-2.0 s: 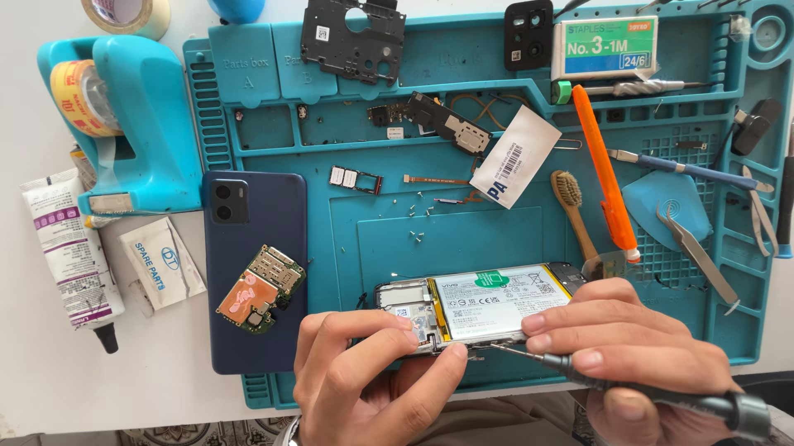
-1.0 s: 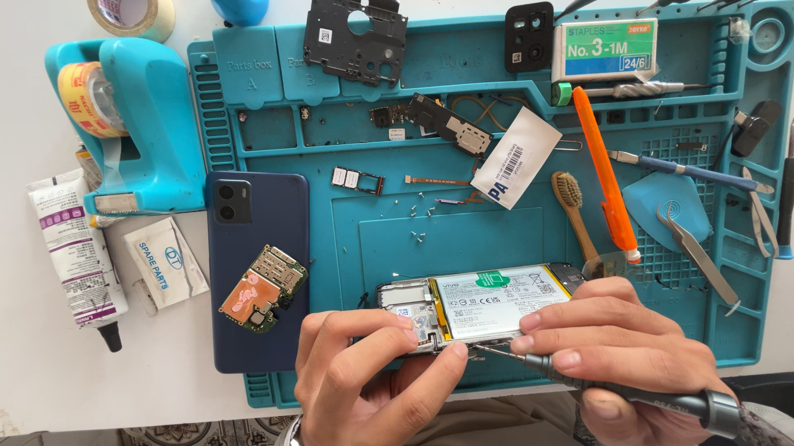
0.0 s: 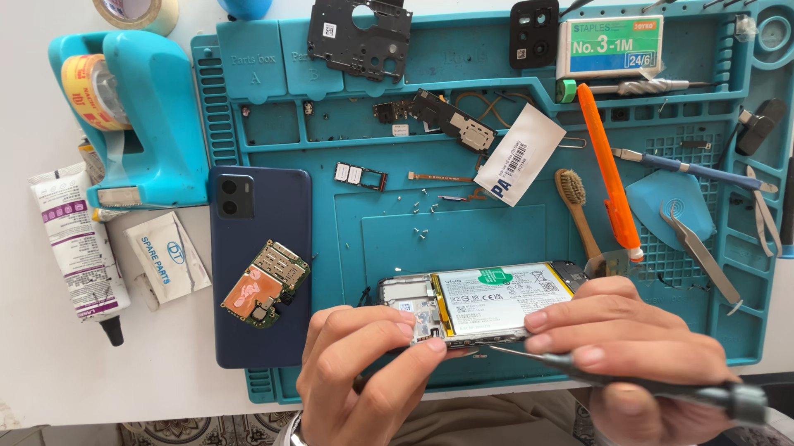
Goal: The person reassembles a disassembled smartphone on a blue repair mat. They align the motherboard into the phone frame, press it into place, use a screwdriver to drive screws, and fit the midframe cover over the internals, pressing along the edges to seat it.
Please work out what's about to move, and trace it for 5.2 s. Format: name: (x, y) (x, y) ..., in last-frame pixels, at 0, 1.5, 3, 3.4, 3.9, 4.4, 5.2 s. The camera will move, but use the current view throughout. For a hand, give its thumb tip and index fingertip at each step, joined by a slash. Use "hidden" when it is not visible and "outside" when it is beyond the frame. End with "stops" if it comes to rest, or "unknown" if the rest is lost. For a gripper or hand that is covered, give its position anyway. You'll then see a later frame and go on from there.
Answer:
open smartphone frame with battery: (484, 305) (488, 302) (484, 327) (487, 318) (484, 309) (481, 304) (481, 304)
dark gray precision screwdriver: (620, 377) (541, 396) (651, 254) stops
left hand: (445, 337)/(436, 337) (453, 341)/(445, 342) (439, 375)/(432, 350) (444, 379)/(398, 295) (435, 376)/(414, 333) (420, 358)/(415, 341) (436, 377)/(419, 363)
right hand: (620, 382)/(595, 343) (548, 417)/(539, 372) (509, 392)/(531, 285) (506, 356)/(519, 271) (497, 350)/(520, 279) (472, 396)/(489, 363) (559, 360)/(550, 356)

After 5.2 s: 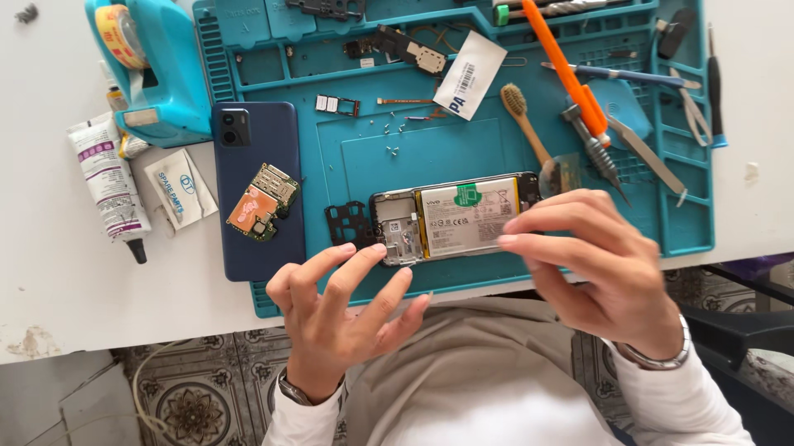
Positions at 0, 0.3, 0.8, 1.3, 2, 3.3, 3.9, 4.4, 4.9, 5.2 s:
left hand: (422, 290)/(405, 276) (420, 277)/(401, 263) (419, 280)/(401, 264) (420, 275)/(404, 265) (420, 275)/(410, 258) (421, 283)/(407, 276) (422, 281)/(408, 271) stops
right hand: (525, 253)/(511, 238) (491, 260)/(476, 245) (452, 297)/(428, 267) (457, 293)/(434, 261) (456, 292)/(431, 263) (455, 297)/(428, 267) (459, 294)/(431, 264) (453, 290)/(427, 259) stops

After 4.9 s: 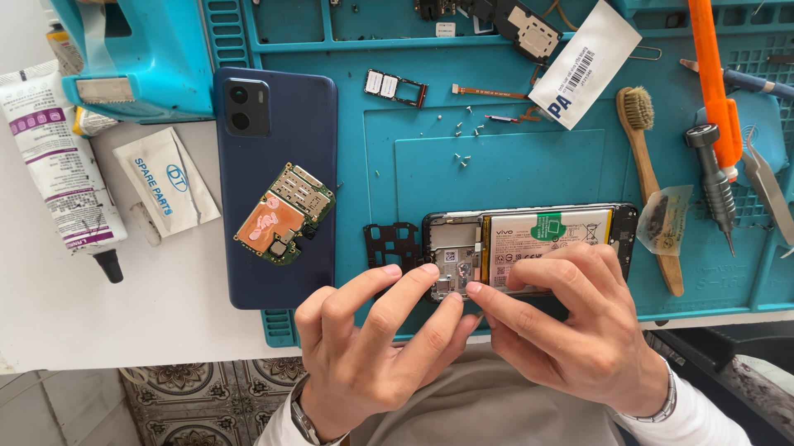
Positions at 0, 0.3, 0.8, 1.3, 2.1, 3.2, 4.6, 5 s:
open smartphone frame with battery: (530, 251) (529, 251) (529, 251) (529, 251) (529, 251) (529, 253) (488, 327) (493, 283)
left hand: (465, 311)/(452, 296) (463, 311)/(450, 296) (463, 308)/(457, 297) (463, 304)/(457, 298) (452, 309)/(447, 289) (473, 325)/(450, 230) (451, 319)/(477, 271) (475, 275)/(476, 230)
right hand: (497, 318)/(479, 289) (495, 319)/(479, 290) (495, 318)/(477, 289) (496, 319)/(478, 290) (492, 330)/(474, 298) (524, 313)/(516, 214) (593, 394)/(688, 284) (519, 322)/(580, 223)

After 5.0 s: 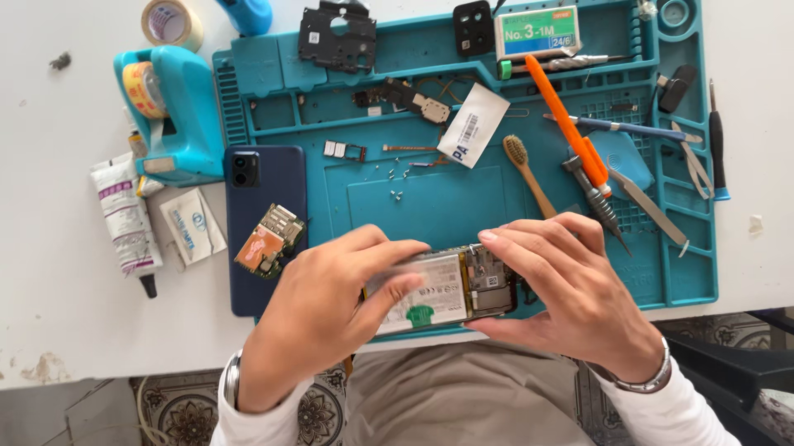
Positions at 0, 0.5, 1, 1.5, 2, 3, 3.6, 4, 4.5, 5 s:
left hand: (416, 283)/(420, 250) (433, 335)/(409, 248) (487, 339)/(447, 248) (485, 331)/(465, 262) (477, 333)/(465, 269) (487, 316)/(449, 238) (488, 315)/(455, 249) (487, 313)/(458, 250) (488, 309)/(458, 250) (463, 269)/(457, 246)
right hand: (469, 329)/(486, 234) (463, 328)/(482, 242) (479, 316)/(488, 251) (483, 311)/(485, 256) (482, 311)/(485, 257) unknown

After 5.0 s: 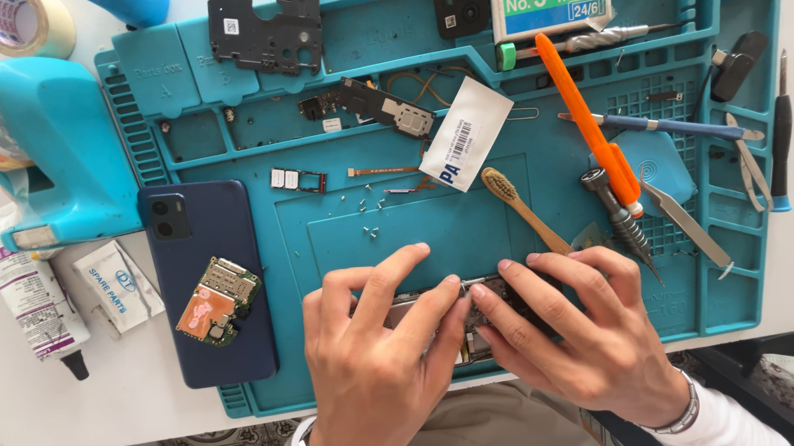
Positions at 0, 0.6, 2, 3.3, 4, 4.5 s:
right hand: (487, 322)/(483, 290) (485, 329)/(479, 297) (494, 326)/(483, 298) (484, 331)/(483, 300) (480, 333)/(478, 302) (479, 338)/(474, 302)

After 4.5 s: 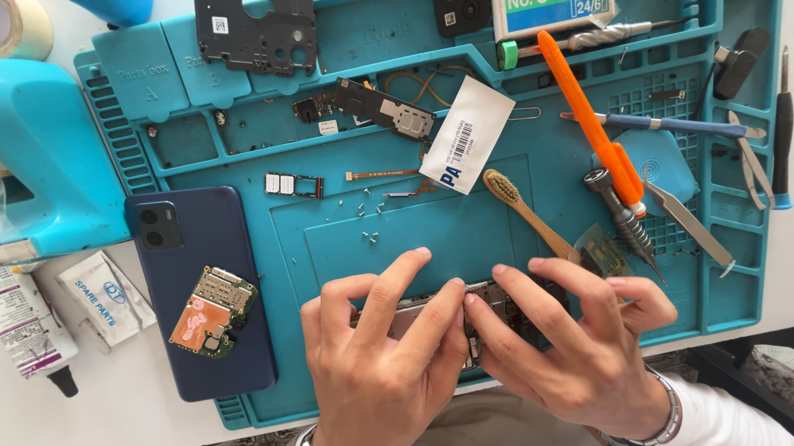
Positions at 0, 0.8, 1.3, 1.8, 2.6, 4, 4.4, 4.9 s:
left hand: (454, 311)/(454, 288) (454, 310)/(453, 282) (451, 314)/(457, 285) (451, 312)/(453, 286) (455, 314)/(454, 286) (454, 357)/(401, 301) (467, 372)/(414, 300) (480, 382)/(404, 282)
right hand: (481, 340)/(475, 304) (487, 336)/(483, 305) (480, 337)/(476, 302) (493, 327)/(488, 302) (481, 330)/(480, 297) (489, 332)/(482, 290) (475, 325)/(465, 287) (472, 350)/(494, 289)

